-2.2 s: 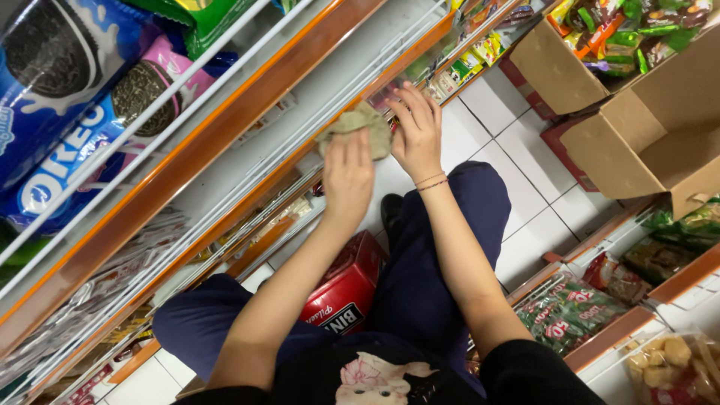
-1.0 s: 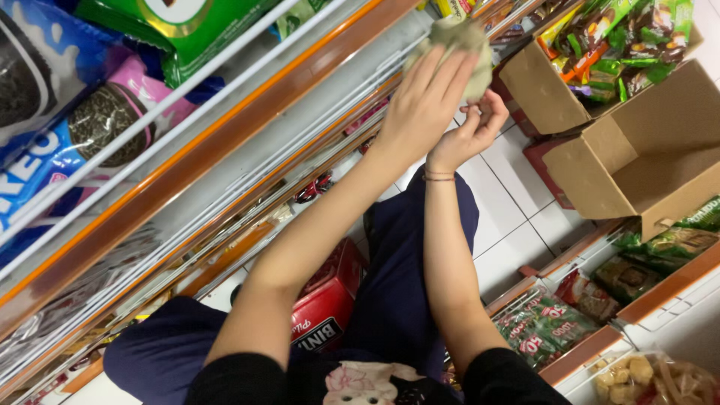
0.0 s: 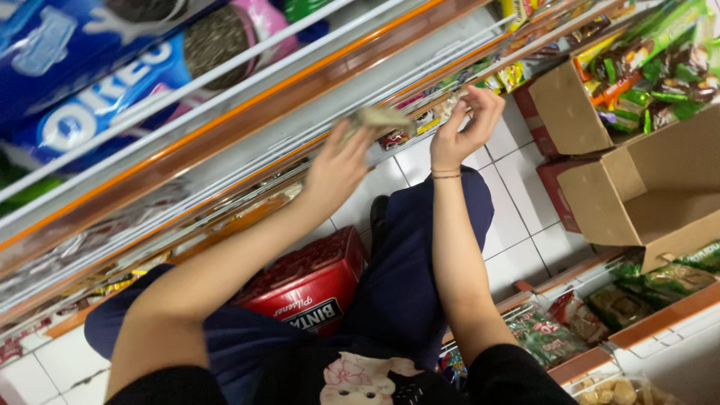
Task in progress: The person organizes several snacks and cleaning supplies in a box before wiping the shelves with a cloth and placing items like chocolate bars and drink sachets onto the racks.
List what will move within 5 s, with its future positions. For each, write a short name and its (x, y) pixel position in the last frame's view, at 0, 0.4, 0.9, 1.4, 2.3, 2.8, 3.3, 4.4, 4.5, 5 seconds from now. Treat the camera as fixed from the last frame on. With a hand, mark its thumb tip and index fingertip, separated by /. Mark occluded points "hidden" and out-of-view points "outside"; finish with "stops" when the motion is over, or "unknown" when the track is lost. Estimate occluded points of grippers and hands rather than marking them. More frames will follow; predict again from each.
pale green cloth: (380, 119) (365, 110) (282, 157) (315, 140) (184, 216) outside (27, 290) (178, 367) (185, 358) (339, 217)
Bintang cardboard box with supplies: hidden outside outside outside outside outside outside (215, 404) (221, 395) (223, 384)
left hand: (356, 161)/(359, 139) (345, 158)/(351, 132) (262, 195)/(264, 179) (290, 196)/(289, 180) (164, 253)/(141, 247) outside outside outside outside outside
right hand: (463, 101)/(467, 90) (394, 125)/(392, 114) (334, 146)/(326, 138) (296, 180)/(288, 176) (146, 273)/(132, 275) (125, 285)/(110, 287) (111, 304)/(98, 306) outside/(138, 395) (163, 397)/(152, 382) (204, 350)/(190, 343)

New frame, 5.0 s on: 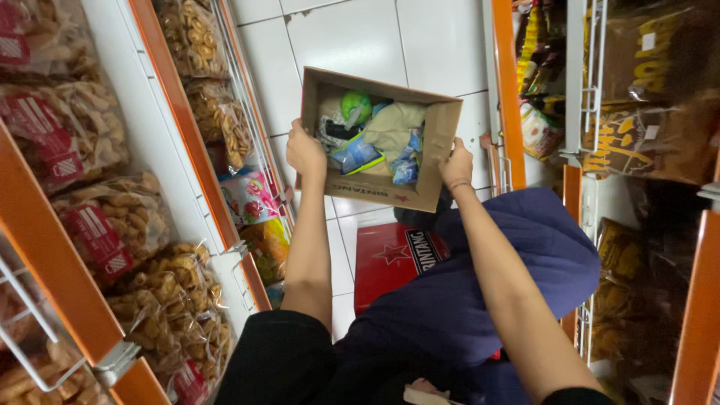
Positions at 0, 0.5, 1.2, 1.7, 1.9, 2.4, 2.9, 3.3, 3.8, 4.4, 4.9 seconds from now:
pale green cloth: (394, 127) (394, 127) (394, 127) (394, 127) (394, 127) (394, 127) (394, 127) (394, 127) (572, 390) outside outside
Bintang cardboard box with supplies: (377, 141) (395, 113) (467, 112) (633, 383) outside outside outside outside outside outside outside
checkered cloth: (328, 129) (328, 129) (328, 129) (328, 129) (328, 129) (328, 129) (328, 129) (328, 129) hidden hidden (471, 255)
green spray bottle: (356, 108) (356, 108) (356, 108) (356, 108) (356, 108) (356, 108) (356, 108) (356, 108) (356, 108) (601, 359) (621, 372)
left hand: (307, 132)/(301, 122) (315, 99)/(311, 82) (340, 49)/(363, 15) (608, 319)/(647, 297) (646, 373)/(676, 367) outside outside/(684, 401) outside outside (551, 375)/(553, 373) (523, 314)/(520, 316)
right hand: (438, 156)/(449, 138) (457, 146)/(466, 128) (609, 237)/(646, 210) outside outside outside outside outside outside outside outside

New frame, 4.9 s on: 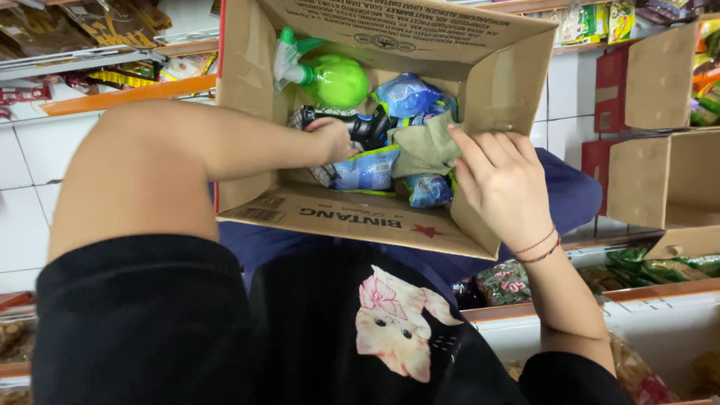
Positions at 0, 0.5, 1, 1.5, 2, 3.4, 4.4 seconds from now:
Bintang cardboard box with supplies: (377, 126) (365, 131) (355, 138) (341, 152) (276, 157) stops
checkered cloth: (318, 169) (324, 163) (387, 159) (104, 103) (122, 57) (231, 34) (210, 31)
left hand: (335, 147)/(345, 145) (345, 143)/(356, 145) (370, 144)/(375, 72) (177, 156)/(101, 136) (177, 88)/(110, 54) (265, 58)/(250, 31) (228, 71)/(212, 58)
right hand: (461, 161)/(454, 126) (445, 158)/(445, 117) (416, 123)/(405, 91) (285, 83)/outside (256, 162)/(197, 153) outside (231, 62)/(181, 28)

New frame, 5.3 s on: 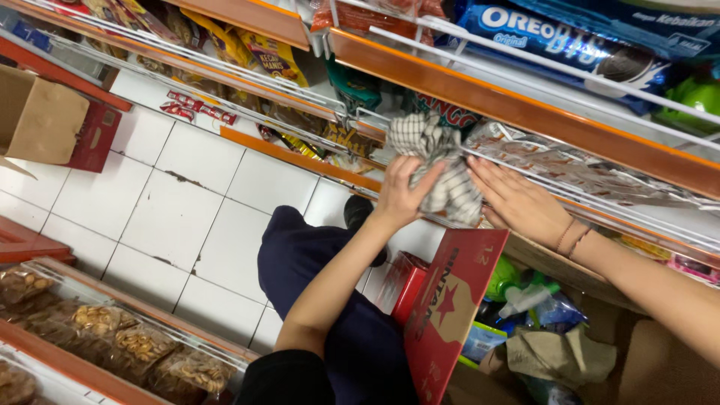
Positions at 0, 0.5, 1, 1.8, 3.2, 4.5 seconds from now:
checkered cloth: (436, 163) (490, 175) (617, 225) outside outside outside
left hand: (424, 193)/(437, 166) (452, 186)/(485, 187) (563, 223)/(601, 225) (700, 254)/outside outside outside
right hand: (485, 209)/(472, 170) (533, 222)/(526, 218) (599, 247)/(604, 258) outside outside outside

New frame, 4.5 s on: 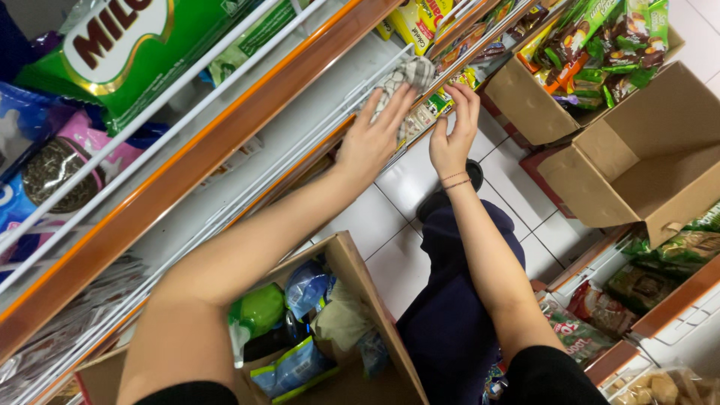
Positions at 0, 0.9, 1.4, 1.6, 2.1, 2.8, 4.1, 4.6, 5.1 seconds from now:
pale green cloth: (341, 322) (341, 322) (341, 322) (341, 322) (341, 322) (341, 322) (341, 322) (341, 322) (362, 294)
checkered cloth: (405, 81) (401, 81) (354, 129) (364, 161) (320, 277) (264, 350) outside stops
blue Frozen snack packet: (308, 286) (308, 286) (308, 286) (308, 286) (308, 279) (308, 268) (286, 272) (309, 247) (329, 223)
left hand: (382, 141)/(386, 118) (386, 136)/(392, 108) (351, 151)/(349, 135) (343, 176)/(349, 150) (290, 319)/(270, 266) (289, 379)/(301, 344) (227, 385)/(228, 338) (215, 363)/(209, 321) (350, 296)/(350, 268)
right hand: (446, 117)/(447, 87) (418, 120)/(416, 94) (395, 137)/(389, 116) (374, 233)/(375, 208) (371, 329)/(345, 296) (312, 326)/(296, 315) (267, 377)/(232, 324) (275, 354)/(272, 281) (305, 291)/(313, 249)

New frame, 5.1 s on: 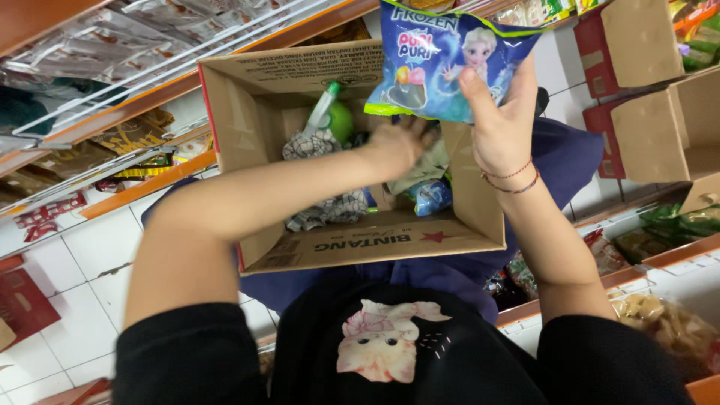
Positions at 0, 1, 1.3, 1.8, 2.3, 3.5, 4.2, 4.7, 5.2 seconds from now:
pale green cloth: (425, 164) (350, 46) (368, 77) (375, 79) (397, 67) (379, 115) (365, 97) (416, 99) (404, 130)
blue Frozen snack packet: (448, 65) (453, 95) (473, 67) (360, 0) (361, 8) (414, 52) (429, 83) (407, 27) (474, 86)
left hand: (412, 163)/(421, 138) (370, 112)/(355, 24) (387, 141)/(421, 96) (399, 146)/(424, 83) (408, 160)/(434, 104) (404, 211)/(426, 161) (409, 165)/(415, 94) (423, 185)/(439, 138) (415, 138)/(408, 146)
right hand: (464, 75)/(494, 32) (453, 105)/(449, 52) (457, 52)/(420, 37) (465, 44)/(400, 23) (452, 41)/outside (450, 94)/(399, 77) (454, 93)/(402, 69) (498, 75)/(447, 33) (537, 87)/(493, 50)

